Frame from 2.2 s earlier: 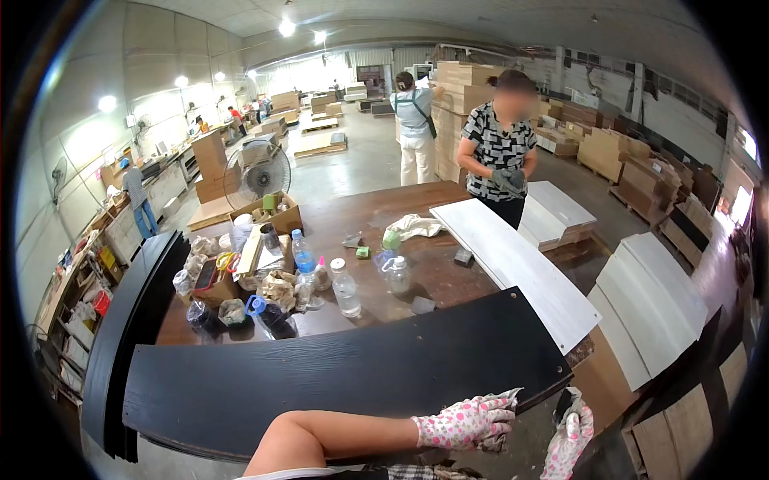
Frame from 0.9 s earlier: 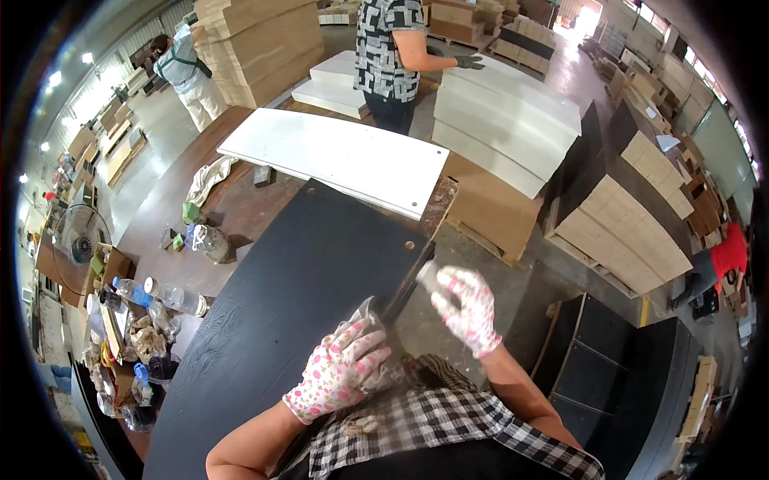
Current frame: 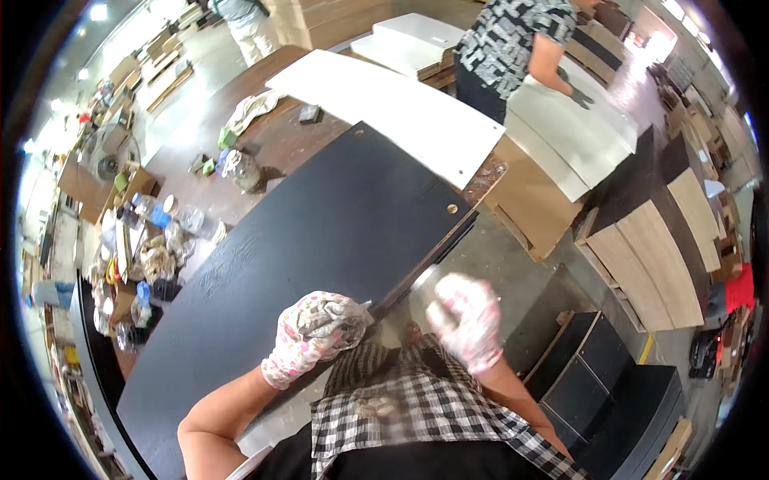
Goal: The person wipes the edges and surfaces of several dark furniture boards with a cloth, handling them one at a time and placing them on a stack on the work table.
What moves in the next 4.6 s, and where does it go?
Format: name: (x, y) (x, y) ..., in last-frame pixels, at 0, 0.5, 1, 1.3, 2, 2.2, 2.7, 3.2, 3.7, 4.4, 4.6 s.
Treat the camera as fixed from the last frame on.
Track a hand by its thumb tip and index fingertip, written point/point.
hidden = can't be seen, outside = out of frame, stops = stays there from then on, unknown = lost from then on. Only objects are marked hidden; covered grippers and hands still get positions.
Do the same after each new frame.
crumpled grey-white cloth: (335, 320) (296, 414) (263, 459) (275, 455) (290, 479) outside outside outside outside outside outside
small sanding sponge: (428, 286) (422, 294) (379, 334) (262, 426) (243, 435) (199, 469) (183, 470) outside outside (175, 475) (199, 467)
left hand: (341, 330)/(345, 304) (306, 427)/(310, 406) (274, 473)/(269, 450) (285, 464)/(279, 446) outside/(297, 476) outside/(267, 479) outside outside outside outside outside
right hand: (430, 307)/(439, 289) (426, 308)/(436, 297) (378, 349)/(386, 338) (276, 435)/(275, 430) (251, 440)/(242, 439) (210, 476)/(204, 470) (194, 476)/(182, 472) outside outside outside/(175, 475) (204, 471)/(198, 467)

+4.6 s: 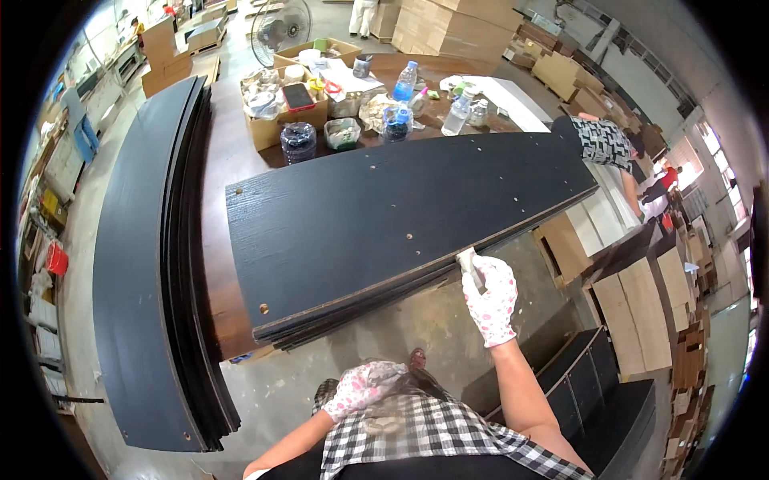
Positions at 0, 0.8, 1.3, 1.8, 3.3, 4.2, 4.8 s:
crumpled grey-white cloth: (387, 377) (404, 353) (529, 278) (580, 214) (441, 275) (227, 339) (485, 247)
small sanding sponge: (469, 263) (518, 237) (564, 211) (607, 194) (535, 176) (527, 176) (439, 126)
left hand: (396, 384)/(401, 370) (411, 362)/(419, 347) (535, 287)/(531, 271) (583, 221)/(581, 212) (438, 285)/(439, 253) (236, 337)/(233, 333) (476, 260)/(483, 225)
right hand: (460, 276)/(464, 265) (517, 248)/(517, 239) (562, 220)/(567, 212) (606, 194)/(608, 194) (541, 185)/(540, 172) (532, 177)/(527, 169) (438, 125)/(434, 104)

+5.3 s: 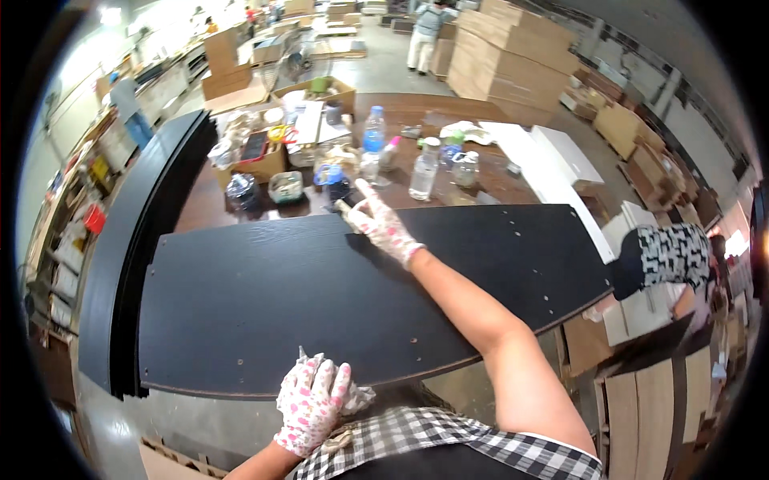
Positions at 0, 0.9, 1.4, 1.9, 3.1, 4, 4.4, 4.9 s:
crumpled grey-white cloth: (346, 391) (310, 286) (335, 97) (371, 215) (415, 277) (415, 280) (358, 298) (183, 314)
small sanding sponge: (347, 214) (668, 270) (620, 297) (568, 303) (475, 210) (496, 210) (446, 202) (307, 223)
long dark furniture board: (379, 300) (571, 256) (443, 195) (424, 289) (386, 347) stops
left hand: (337, 394)/(344, 366) (341, 284)/(358, 247) (345, 111)/(345, 97) (379, 222)/(377, 219) (415, 287)/(424, 256) (414, 288)/(422, 259) (364, 303)/(366, 274) (192, 320)/(188, 300)
right hand: (342, 214)/(356, 182) (681, 291)/(689, 252) (622, 308)/(634, 293) (566, 314)/(585, 297) (483, 220)/(480, 208) (499, 218)/(499, 211) (448, 210)/(444, 199) (317, 231)/(311, 216)

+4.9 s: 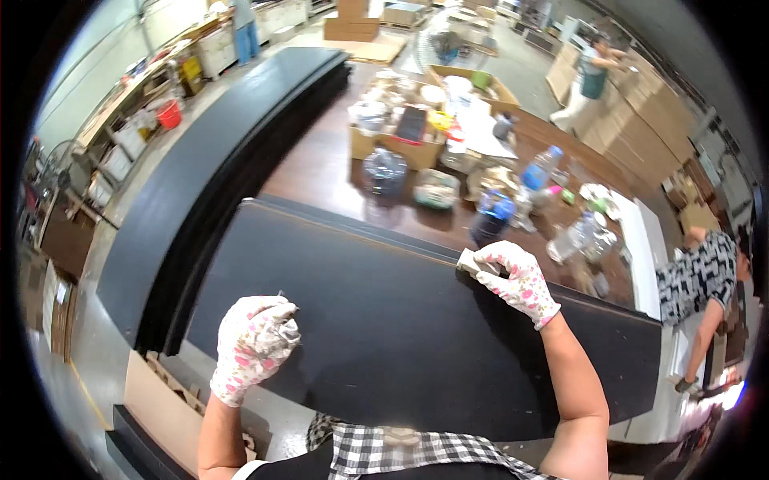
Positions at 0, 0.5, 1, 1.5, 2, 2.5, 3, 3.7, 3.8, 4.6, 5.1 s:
crumpled grey-white cloth: (280, 326) (253, 342) (256, 347) (256, 348) (256, 352) (249, 347) (247, 347) (253, 345) (254, 344) (246, 344) (242, 323)
small sanding sponge: (470, 263) (260, 198) (262, 179) (272, 181) (361, 218) (405, 234) (448, 245) (276, 179) (268, 190) (403, 234) (523, 267)
left hand: (290, 334)/(293, 312) (261, 350)/(254, 314) (262, 351)/(255, 317) (262, 352)/(255, 315) (262, 355)/(255, 320) (259, 355)/(255, 322) (258, 359)/(255, 322) (261, 353)/(256, 322) (262, 351)/(256, 322) (253, 349)/(256, 323) (250, 327)/(246, 319)
right hand: (478, 277)/(478, 257) (269, 209)/(269, 194) (259, 193)/(264, 184) (267, 185)/(275, 178) (350, 227)/(349, 214) (399, 245)/(397, 233) (439, 256)/(439, 241) (273, 191)/(274, 181) (268, 199)/(269, 189) (405, 248)/(405, 237) (511, 270)/(509, 269)

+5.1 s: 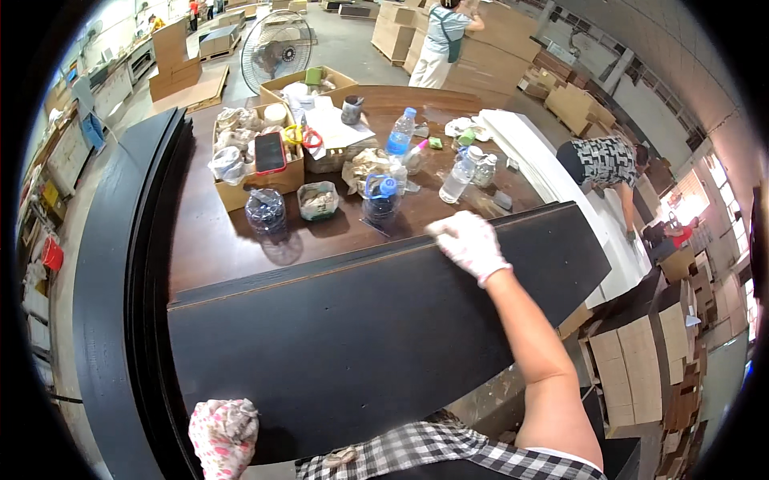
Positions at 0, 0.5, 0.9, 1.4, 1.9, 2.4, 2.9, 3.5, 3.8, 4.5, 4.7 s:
crumpled grey-white cloth: (244, 420) (364, 334) (444, 281) (511, 217) (573, 204) (567, 203) (467, 228) (119, 312) (293, 316) (251, 314) (467, 293)
small sanding sponge: (436, 229) (507, 212) (555, 201) (586, 234) (587, 250) (588, 248) (591, 248) (585, 253) (588, 255) (587, 253) (579, 253)
left hand: (252, 419)/(245, 414) (365, 347)/(360, 322) (446, 287)/(450, 272) (511, 220)/(511, 208) (571, 209)/(566, 204) (565, 209)/(559, 204) (474, 232)/(469, 227) (131, 303)/(131, 305) (294, 325)/(288, 311) (270, 325)/(264, 305) (450, 298)/(455, 283)
right hand: (427, 237)/(424, 237) (506, 218)/(504, 214) (559, 204)/(558, 203) (589, 240)/(589, 230) (588, 257)/(589, 245) (590, 255)/(591, 242) (595, 251)/(594, 243) (591, 253)/(590, 241) (593, 252)/(591, 244) (588, 249)/(587, 240) (584, 250)/(584, 241)

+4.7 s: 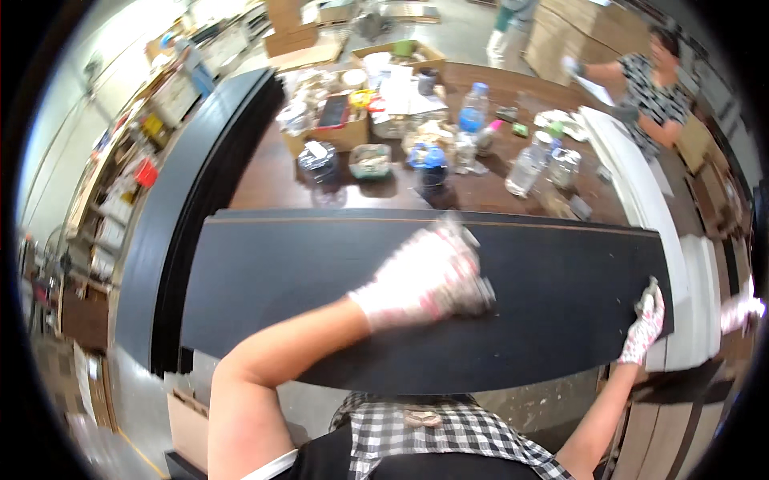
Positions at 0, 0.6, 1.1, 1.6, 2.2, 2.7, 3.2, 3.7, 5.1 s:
crumpled grey-white cloth: (469, 286) (580, 342) (630, 325) (662, 313) (671, 308) (594, 348) (308, 325) (276, 270) (665, 354)
small sanding sponge: (646, 296) (642, 392) (630, 409) (621, 418) (629, 410) (655, 352) (615, 298) (619, 290) (683, 289)
left hand: (447, 284)/(458, 270) (579, 344)/(587, 336) (627, 332)/(635, 319) (658, 314)/(665, 309) (668, 311)/(672, 308) (562, 374)/(608, 352) (306, 332)/(309, 319) (215, 276)/(217, 257) (660, 356)/(671, 348)
right hand: (652, 295)/(657, 284) (638, 401)/(649, 393) (625, 415)/(634, 410) (619, 422)/(625, 420) (627, 414)/(634, 411) (651, 362)/(661, 352) (618, 299)/(622, 285) (621, 290)/(625, 277) (681, 296)/(686, 286)

